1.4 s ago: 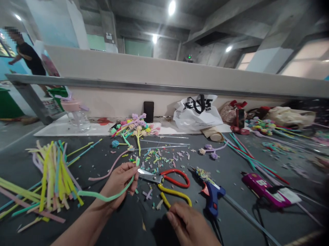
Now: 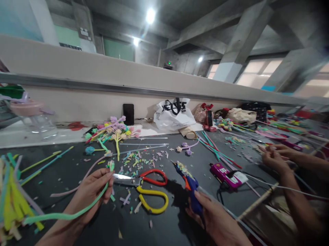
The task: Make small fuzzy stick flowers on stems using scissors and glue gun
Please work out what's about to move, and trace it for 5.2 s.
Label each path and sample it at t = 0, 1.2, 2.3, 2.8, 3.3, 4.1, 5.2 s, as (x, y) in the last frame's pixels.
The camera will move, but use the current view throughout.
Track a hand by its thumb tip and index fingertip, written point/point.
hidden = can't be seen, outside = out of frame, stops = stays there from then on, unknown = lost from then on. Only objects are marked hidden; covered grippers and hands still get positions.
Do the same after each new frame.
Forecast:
mint green fuzzy stick stem: (82, 212) (87, 207) (91, 205) (91, 205) (91, 205) (91, 201) (92, 199)
blue hot glue gun: (192, 187) (154, 177) (152, 176) (152, 176) (152, 176) (151, 176) (161, 169)
right hand: (195, 192)/(190, 193) (146, 189)/(149, 167) (146, 184)/(149, 164) (147, 186)/(149, 168) (146, 184)/(148, 165) (146, 184)/(150, 162) (156, 179)/(156, 161)

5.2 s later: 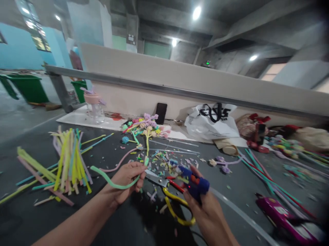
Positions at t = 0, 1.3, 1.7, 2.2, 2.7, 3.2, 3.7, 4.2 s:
mint green fuzzy stick stem: (126, 187) (122, 192) (122, 193) (130, 191) (132, 197) (133, 203) (135, 209) (135, 210)
blue hot glue gun: (191, 180) (228, 216) stops
left hand: (147, 167)/(142, 174) (149, 171)/(144, 181) (151, 174)/(145, 183) (157, 171)/(151, 179) (157, 173)/(153, 185) (158, 176)/(154, 182) (160, 181)/(156, 185) (158, 183)/(157, 186)
right hand: (186, 189)/(188, 170) (239, 214)/(232, 227) (253, 217)/(257, 228) (216, 169)/(219, 177) (189, 155)/(188, 152) (168, 172)/(170, 173) (166, 178)/(166, 180) (165, 178)/(165, 181)

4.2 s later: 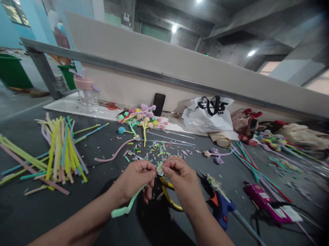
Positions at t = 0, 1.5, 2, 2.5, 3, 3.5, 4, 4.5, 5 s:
mint green fuzzy stick stem: (135, 197) (133, 192) (134, 193) (134, 194) (132, 193) (133, 190) (133, 190) (132, 194) (134, 201)
left hand: (158, 172)/(157, 175) (159, 172)/(155, 180) (160, 174)/(157, 183) (160, 175)/(156, 181) (160, 173)/(154, 183) (159, 170)/(152, 177) (158, 170)/(153, 178) (156, 169)/(152, 173) (156, 172)/(153, 175)
right hand: (165, 168)/(165, 171) (166, 167)/(164, 162) (161, 173)/(161, 165) (160, 173)/(161, 168) (173, 171)/(170, 162) (193, 146)/(194, 144) (177, 150)/(174, 149) (171, 166)/(172, 170) (166, 168)/(164, 172)

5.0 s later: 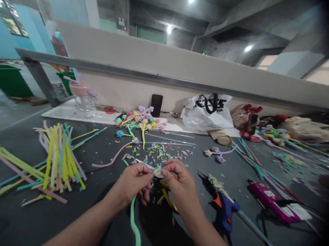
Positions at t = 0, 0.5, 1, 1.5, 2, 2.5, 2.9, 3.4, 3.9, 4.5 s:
mint green fuzzy stick stem: (133, 207) (133, 209) (133, 197) (123, 199) (129, 204) (142, 203) (137, 202) (137, 202) (150, 188) (149, 192)
small cream fuzzy stick piece: (157, 172) (157, 175) (157, 168) (153, 170) (155, 165) (157, 168) (157, 166) (158, 168) hidden hidden
small cream fuzzy stick piece: (166, 175) (166, 174) (165, 172) (163, 183) (162, 189) (162, 181) (160, 189) (157, 199) (154, 210) (151, 211)
left hand: (154, 175)/(151, 178) (155, 178)/(152, 181) (156, 173)/(152, 180) (153, 179)/(151, 185) (156, 171)/(152, 178) (156, 172)/(151, 178) (155, 171)/(150, 180) (156, 172)/(152, 181) (158, 174)/(153, 181) (158, 177)/(154, 185)
right hand: (164, 171)/(163, 174) (164, 171)/(162, 174) (170, 167)/(170, 175) (164, 173)/(167, 181) (158, 178)/(160, 179) (163, 172)/(160, 172) (176, 167)/(173, 167) (171, 167)/(168, 169) (153, 200)/(144, 201) (147, 206)/(146, 200)

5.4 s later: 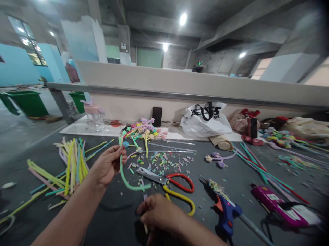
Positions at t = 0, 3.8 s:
mint green fuzzy stick stem: (124, 179) (144, 207)
left hand: (126, 150)/(124, 148) (151, 183)/(150, 189)

